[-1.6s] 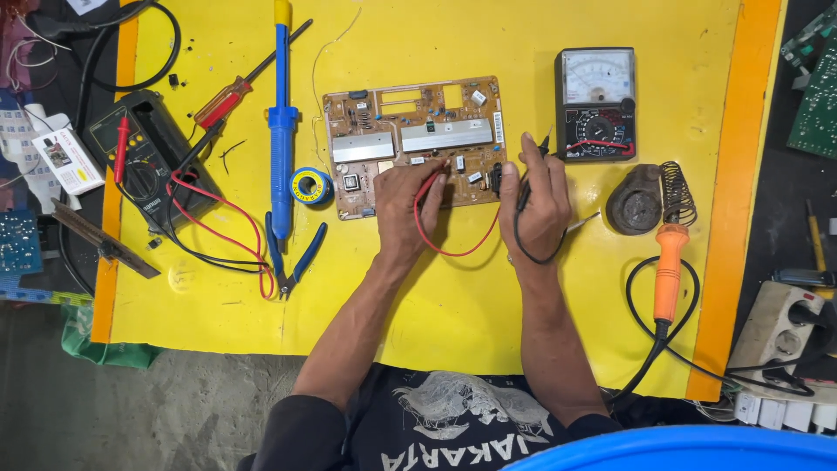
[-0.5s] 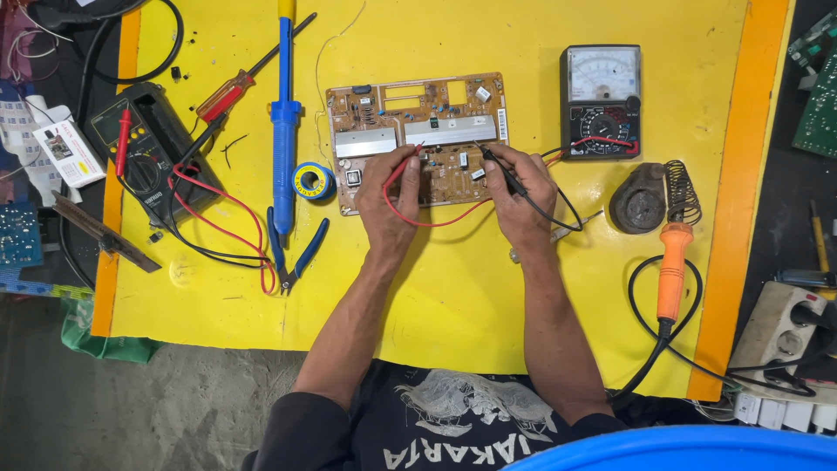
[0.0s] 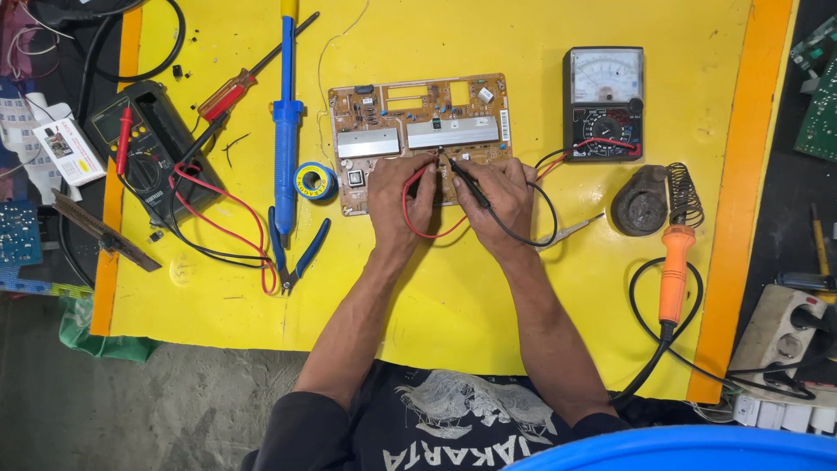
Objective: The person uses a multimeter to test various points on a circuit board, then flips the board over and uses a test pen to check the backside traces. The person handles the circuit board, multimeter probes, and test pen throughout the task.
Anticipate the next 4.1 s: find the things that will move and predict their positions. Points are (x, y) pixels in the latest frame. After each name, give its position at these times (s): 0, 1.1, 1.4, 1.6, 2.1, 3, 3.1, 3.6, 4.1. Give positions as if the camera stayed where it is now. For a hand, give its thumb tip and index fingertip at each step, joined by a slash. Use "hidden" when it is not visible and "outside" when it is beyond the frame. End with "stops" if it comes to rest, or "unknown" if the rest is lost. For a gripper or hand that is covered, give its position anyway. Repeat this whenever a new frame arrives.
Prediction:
left hand: (432, 167)/(433, 158) (415, 167)/(418, 166) (420, 174)/(424, 175) (421, 173)/(424, 171) (421, 170)/(424, 168) (420, 169)/(427, 165) stops

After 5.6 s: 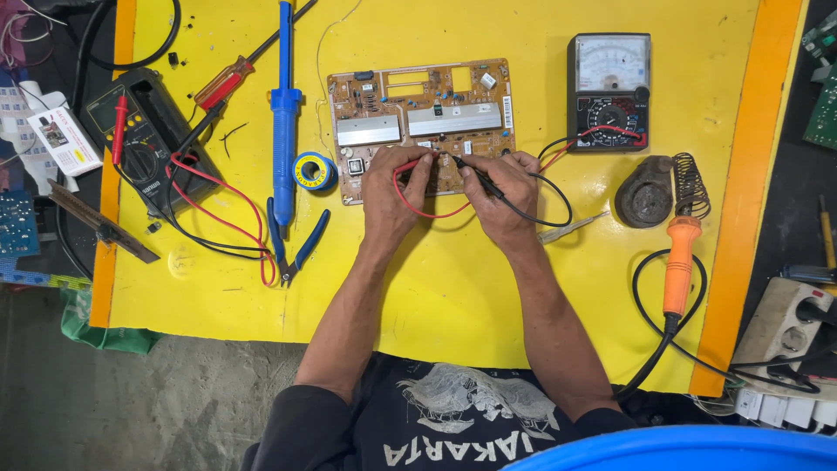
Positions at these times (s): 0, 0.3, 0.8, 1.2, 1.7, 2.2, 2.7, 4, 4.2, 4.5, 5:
circuit board: (422, 130) (422, 130) (422, 130) (422, 130) (422, 130) (422, 130) (426, 134) (443, 117) (433, 141) (440, 140) (440, 145)
red probe of the analog multimeter: (409, 165) (410, 165) (403, 169) (448, 187) (427, 177) (494, 233) stops
black probe of the analog multimeter: (483, 179) (483, 180) (485, 193) (488, 192) (551, 172) (635, 151) (605, 209) stops
clear test pen: (562, 232) (562, 232) (562, 232) (562, 232) (562, 232) (562, 232) hidden (540, 304) (531, 326) (517, 254) (574, 118)
left hand: (426, 157)/(432, 153) (426, 158)/(430, 155) (422, 160)/(424, 164) (467, 185)/(466, 171) (445, 175)/(449, 156) (473, 216)/(504, 190) (457, 205)/(432, 128) (445, 33)/(411, 43) (441, 66)/(417, 80) (430, 71)/(422, 67) (396, 93)/(387, 73)
right hand: (462, 168)/(462, 160) (463, 169)/(463, 162) (465, 182)/(463, 174) (462, 186)/(464, 162) (546, 169)/(547, 137) (632, 161)/(631, 150) (518, 254)/(522, 234) (547, 325)/(553, 319) (533, 352)/(541, 331) (507, 279)/(511, 255) (582, 107)/(544, 134)

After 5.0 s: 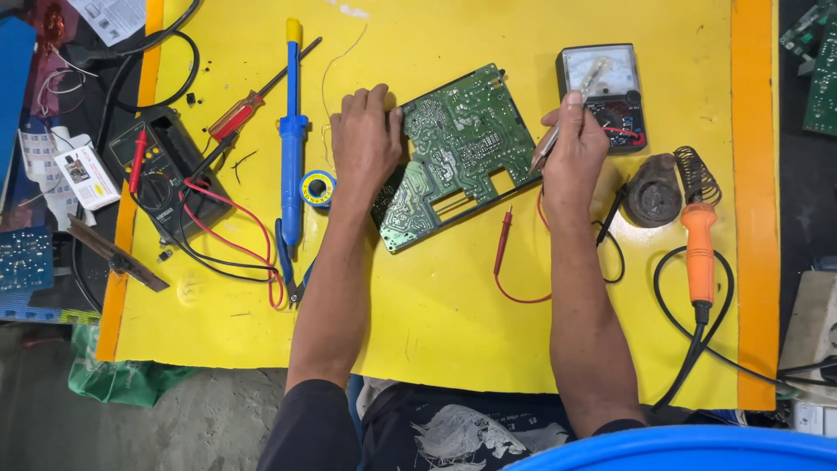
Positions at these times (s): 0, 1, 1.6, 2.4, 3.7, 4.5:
circuit board: (442, 157) (453, 172) stops
clear test pen: (570, 111) (528, 115) stops
left hand: (397, 110)/(387, 94) (435, 122)/(433, 113) stops
right hand: (577, 96)/(543, 130) (490, 130)/(499, 130) stops

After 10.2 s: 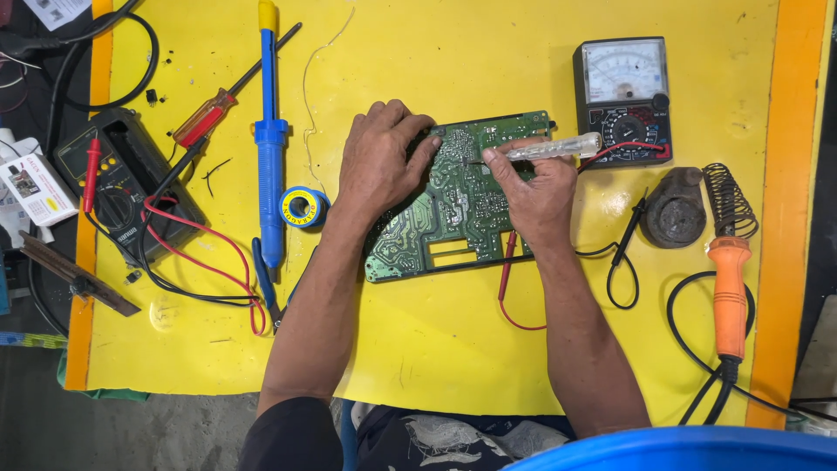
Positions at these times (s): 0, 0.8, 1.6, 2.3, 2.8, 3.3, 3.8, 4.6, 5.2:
left hand: (438, 139)/(433, 127) (438, 139)/(432, 127) (439, 140)/(432, 127) (438, 138)/(432, 127) (438, 139)/(432, 126) (438, 138)/(430, 127) (440, 140)/(431, 127) (435, 135)/(424, 126) (404, 114)/(397, 129)

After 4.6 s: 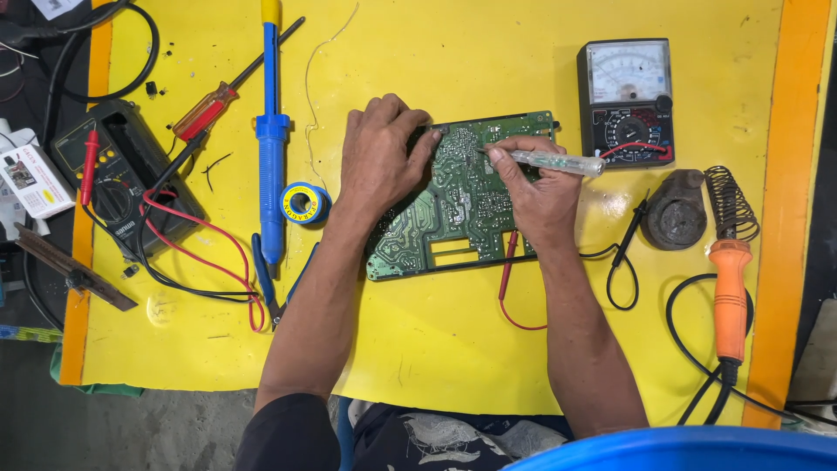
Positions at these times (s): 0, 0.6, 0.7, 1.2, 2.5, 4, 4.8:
left hand: (439, 133)/(428, 124) (408, 111)/(400, 127) (391, 100)/(391, 120) (373, 84)/(399, 103) (419, 127)/(417, 130) stops

